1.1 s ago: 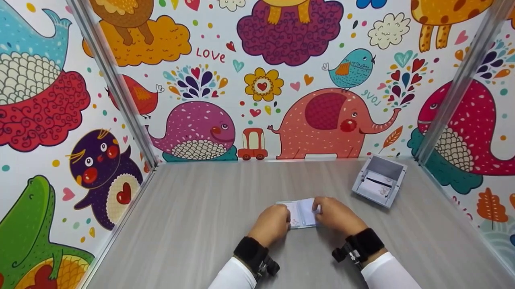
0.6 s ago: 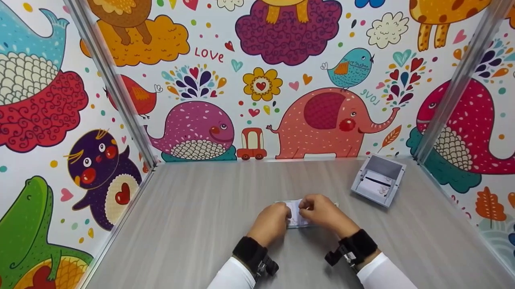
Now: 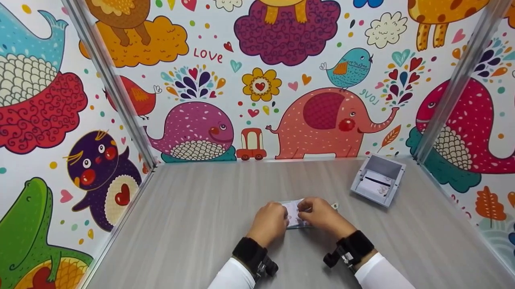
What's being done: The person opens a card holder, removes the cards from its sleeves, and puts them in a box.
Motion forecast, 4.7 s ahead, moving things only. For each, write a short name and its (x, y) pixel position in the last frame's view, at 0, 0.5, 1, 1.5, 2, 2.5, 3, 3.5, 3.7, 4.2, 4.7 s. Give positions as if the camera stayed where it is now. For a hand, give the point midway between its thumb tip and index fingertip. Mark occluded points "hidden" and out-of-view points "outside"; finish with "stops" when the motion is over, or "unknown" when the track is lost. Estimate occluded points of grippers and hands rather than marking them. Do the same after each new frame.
small pale pink printed card: (295, 213) (295, 213) (295, 212) (296, 212) (297, 211) (311, 202) (343, 181) (376, 174) (372, 178) (373, 186) hidden
right hand: (297, 217) (299, 216) (301, 214) (302, 212) (299, 214) (315, 207) (348, 186) (381, 182) (380, 187) (374, 195) (370, 199)

